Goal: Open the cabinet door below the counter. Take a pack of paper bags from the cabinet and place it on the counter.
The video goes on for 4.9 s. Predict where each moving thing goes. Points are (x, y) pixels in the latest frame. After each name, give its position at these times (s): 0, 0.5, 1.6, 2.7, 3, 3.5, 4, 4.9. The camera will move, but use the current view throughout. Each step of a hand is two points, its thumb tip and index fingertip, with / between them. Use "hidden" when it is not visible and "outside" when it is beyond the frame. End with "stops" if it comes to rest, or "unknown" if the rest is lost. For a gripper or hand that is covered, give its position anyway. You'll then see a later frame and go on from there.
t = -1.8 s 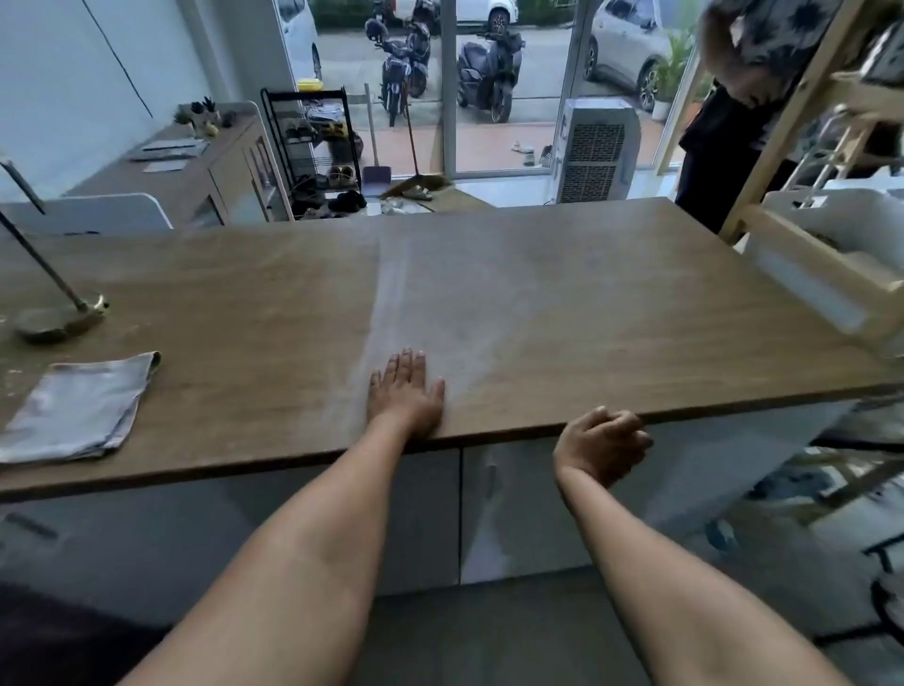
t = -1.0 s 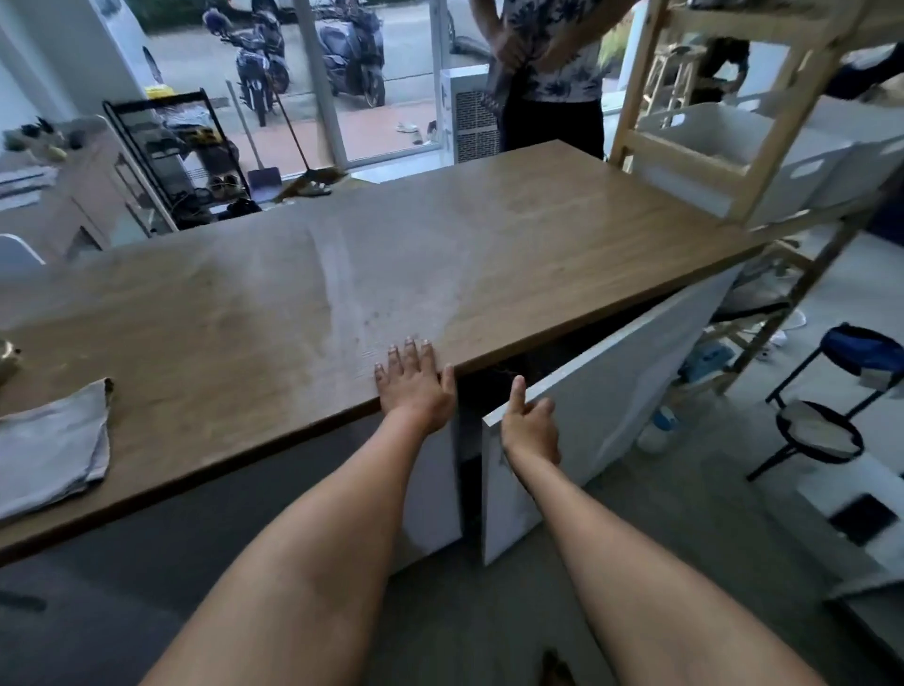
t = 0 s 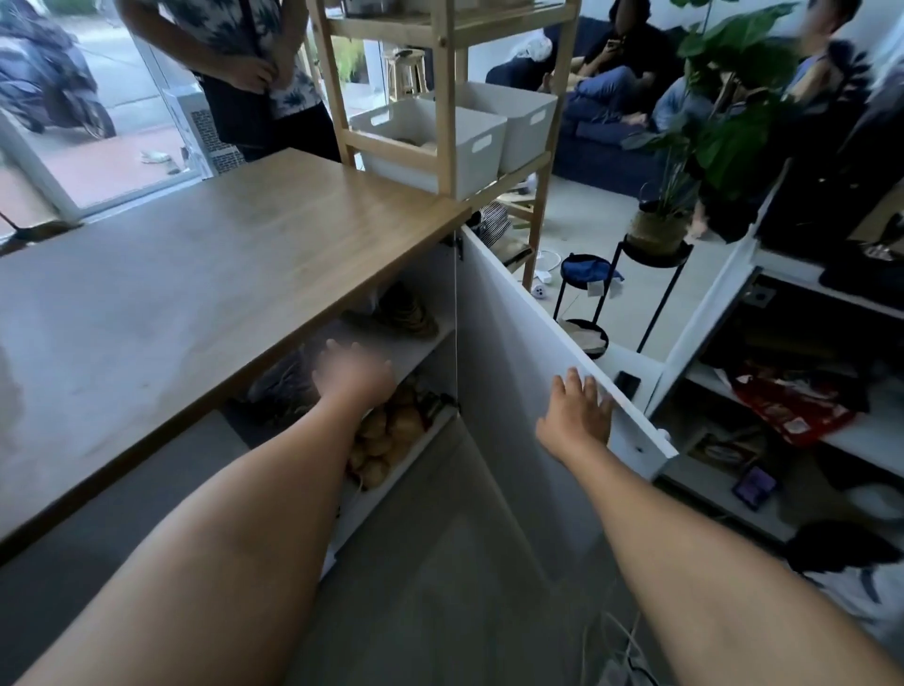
white cabinet door: (537, 396) (508, 289) stops
plastic pack of small paper bags: (400, 308) (400, 308) (400, 308) (417, 340) (438, 348) (477, 295) (426, 211) (287, 191)
left hand: (388, 360)/(350, 341) (404, 353)/(374, 337) (361, 306)/(357, 334) (399, 325)/(402, 342) (418, 335)/(425, 351) (456, 274)/(466, 303) (406, 185)/(408, 222) (257, 153)/(271, 183)
right hand: (545, 411)/(561, 369) (503, 353)/(506, 326) (426, 285)/(424, 291) (428, 305)/(417, 330) (450, 314)/(435, 340) (501, 254)/(491, 281) (449, 157)/(449, 188) (290, 132)/(295, 163)

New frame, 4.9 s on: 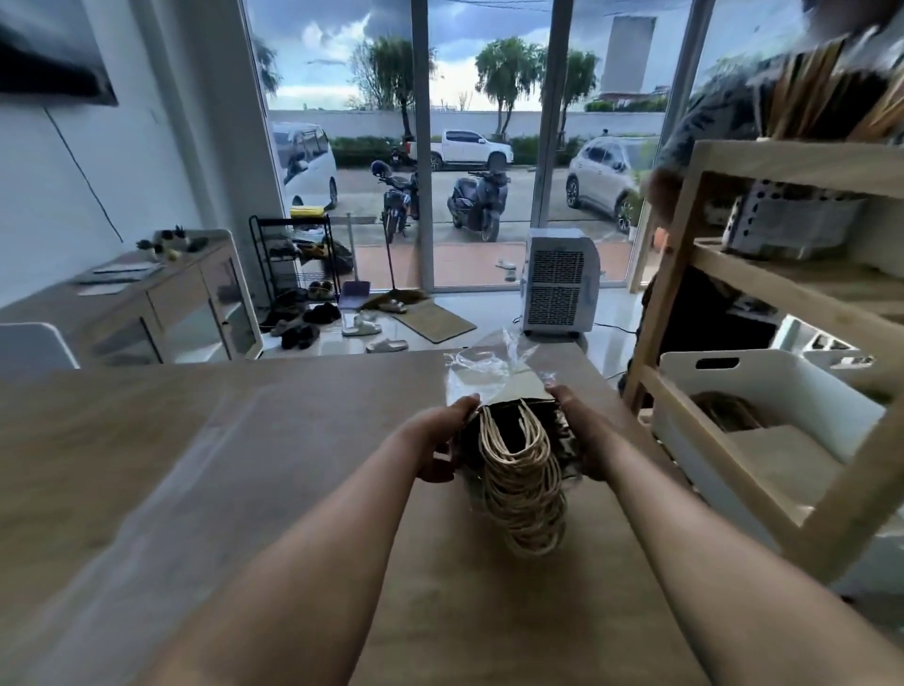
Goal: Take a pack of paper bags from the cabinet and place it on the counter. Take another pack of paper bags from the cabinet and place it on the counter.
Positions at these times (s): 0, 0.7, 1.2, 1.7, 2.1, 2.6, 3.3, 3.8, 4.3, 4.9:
plastic pack of small paper bags: (511, 421) (492, 396) stops
left hand: (480, 393)/(474, 434) (467, 364)/(450, 386) (440, 430)/(407, 434) outside outside unknown
right hand: (539, 381)/(530, 408) (542, 358)/(545, 367) (532, 440)/(545, 462) outside outside (437, 644)/(453, 683) (424, 635)/(426, 656) outside outside outside

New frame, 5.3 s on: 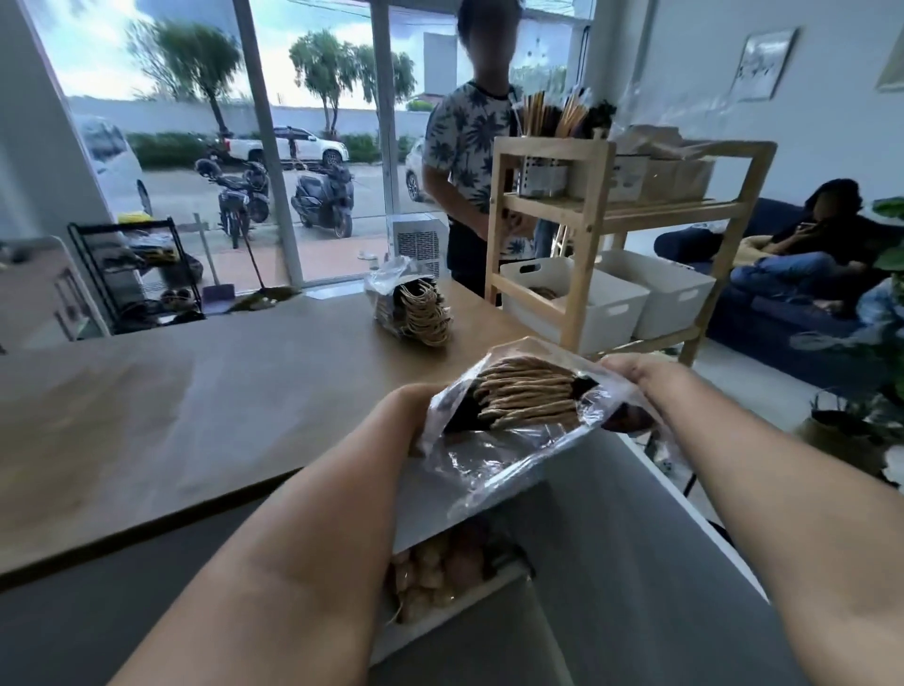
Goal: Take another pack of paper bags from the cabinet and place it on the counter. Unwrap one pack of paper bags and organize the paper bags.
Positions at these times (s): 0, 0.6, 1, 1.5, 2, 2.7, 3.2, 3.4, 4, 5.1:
plastic pack of large paper bags: (495, 460) (448, 392) (421, 352) (306, 353) (302, 358) (275, 353) stops

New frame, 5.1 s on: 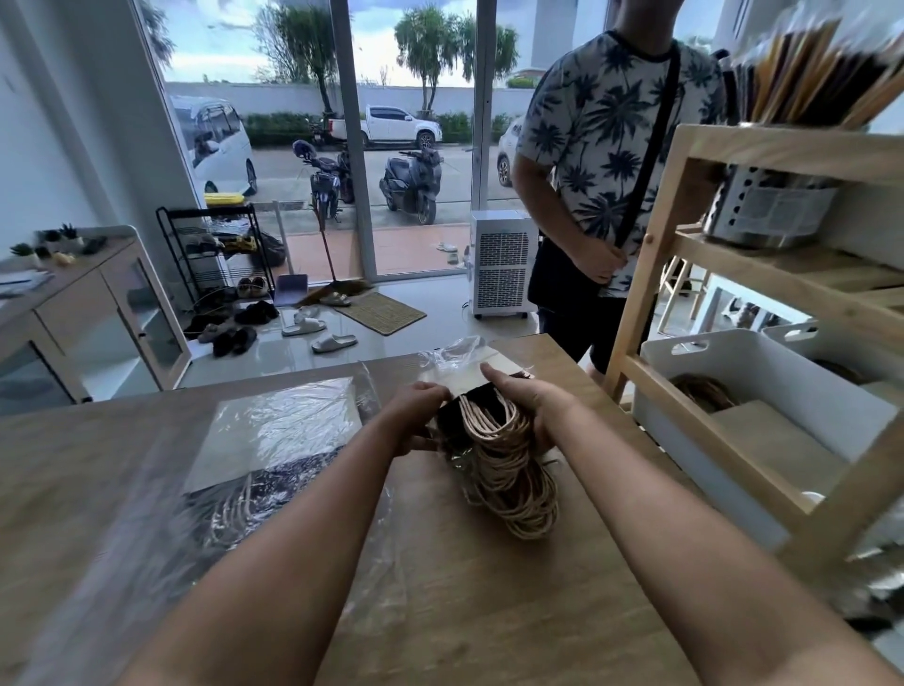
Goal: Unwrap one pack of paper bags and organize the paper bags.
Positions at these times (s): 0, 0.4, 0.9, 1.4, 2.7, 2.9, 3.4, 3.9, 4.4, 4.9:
plastic pack of small paper bags: (475, 421) (475, 459) (499, 444) stops
stack of small brown paper bags: (477, 389) (484, 390) (624, 447) (698, 623) (618, 599) (620, 609) (602, 621) (601, 623) (586, 606) (617, 540)
left hand: (450, 400)/(454, 398) (439, 373)/(433, 378) (586, 411)/(546, 294) (660, 629)/(653, 503) (607, 606)/(600, 523) (609, 638)/(594, 500) (571, 627)/(573, 519) (566, 627)/(567, 518) (570, 621)/(565, 517) (593, 568)/(569, 511)
right hand: (475, 368)/(477, 416) (492, 389)/(497, 403) (695, 478)/(693, 421) (795, 664)/(761, 502) (732, 484)/(683, 474) (697, 501)/(683, 479) (676, 600)/(633, 533) (666, 563)/(645, 543) (693, 497)/(660, 458) (679, 566)/(639, 496)

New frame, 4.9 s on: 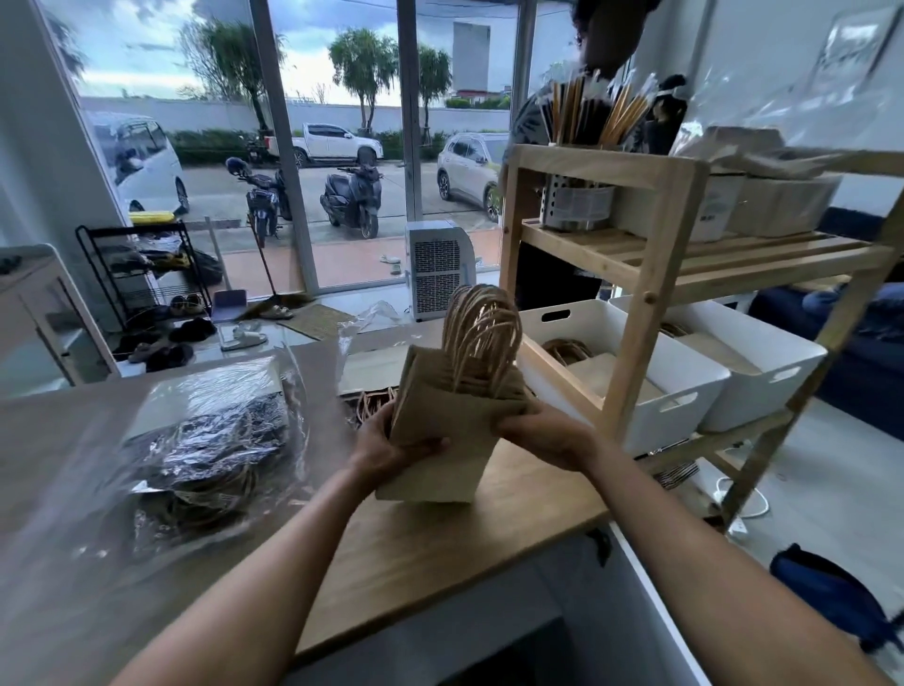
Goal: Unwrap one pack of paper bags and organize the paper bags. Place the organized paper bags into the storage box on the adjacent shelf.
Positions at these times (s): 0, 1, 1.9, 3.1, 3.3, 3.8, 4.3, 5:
stack of small brown paper bags: (449, 421) (625, 462) (810, 366) (729, 343) (723, 344) (738, 336) (738, 336) hidden
left hand: (440, 449)/(424, 412) (599, 470)/(592, 422) (811, 352)/(793, 361) (740, 334)/(690, 358) (741, 345)/(720, 357) (752, 354)/(737, 362) (704, 439)/(683, 412) (262, 472)/(228, 432)
right hand: (492, 435)/(471, 397) (662, 487)/(683, 436) (840, 340)/(827, 359) (833, 356)/(801, 360) (827, 357)/(797, 362) (820, 366)/(800, 377) (765, 424)/(761, 433) (356, 442)/(356, 452)

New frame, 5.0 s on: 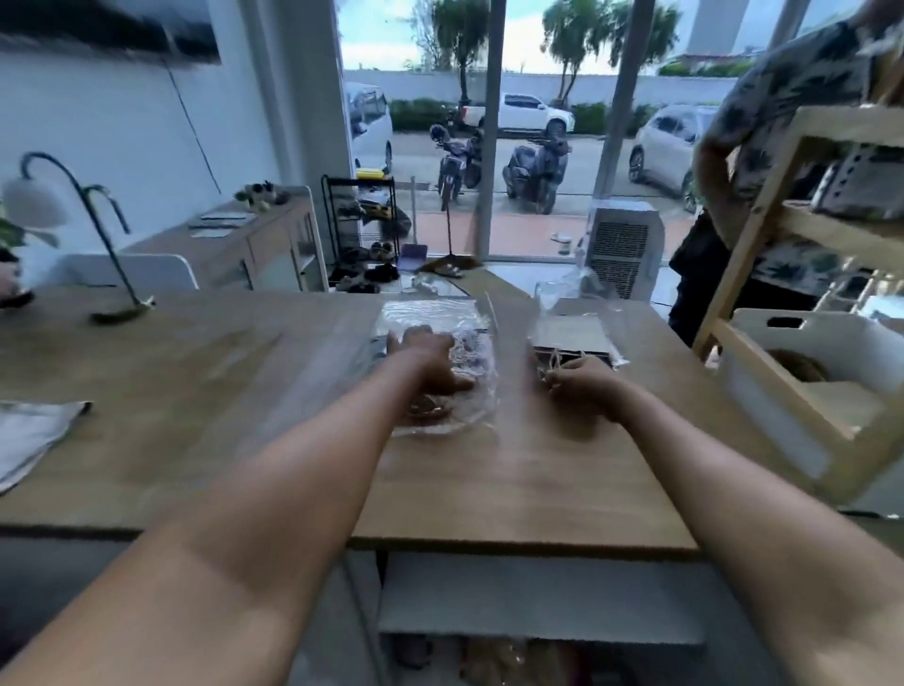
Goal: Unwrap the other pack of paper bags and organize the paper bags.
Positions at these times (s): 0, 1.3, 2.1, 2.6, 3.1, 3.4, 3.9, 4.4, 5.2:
plastic pack of large paper bags: (435, 356) (424, 350) (422, 353) (422, 343) (416, 340) (407, 337) (398, 376) (397, 357) (397, 357)
stack of large brown paper bags: hidden hidden hidden hidden hidden (412, 310) (413, 307) (459, 325) (579, 421)
left hand: (475, 381)/(448, 343) (368, 263)/(355, 257) (385, 310)/(376, 314) (395, 318)/(376, 317) (394, 317)/(380, 320) (388, 318)/(372, 320) (366, 308)/(351, 311) (433, 318)/(451, 244) (563, 420)/(573, 347)
right hand: (549, 380)/(550, 388) (481, 326)/(477, 331) (451, 321)/(458, 336) (438, 316)/(446, 327) (438, 298)/(419, 316) (414, 298)/(397, 331) (427, 311)/(424, 320) (501, 316)/(508, 309) (667, 421)/(670, 374)

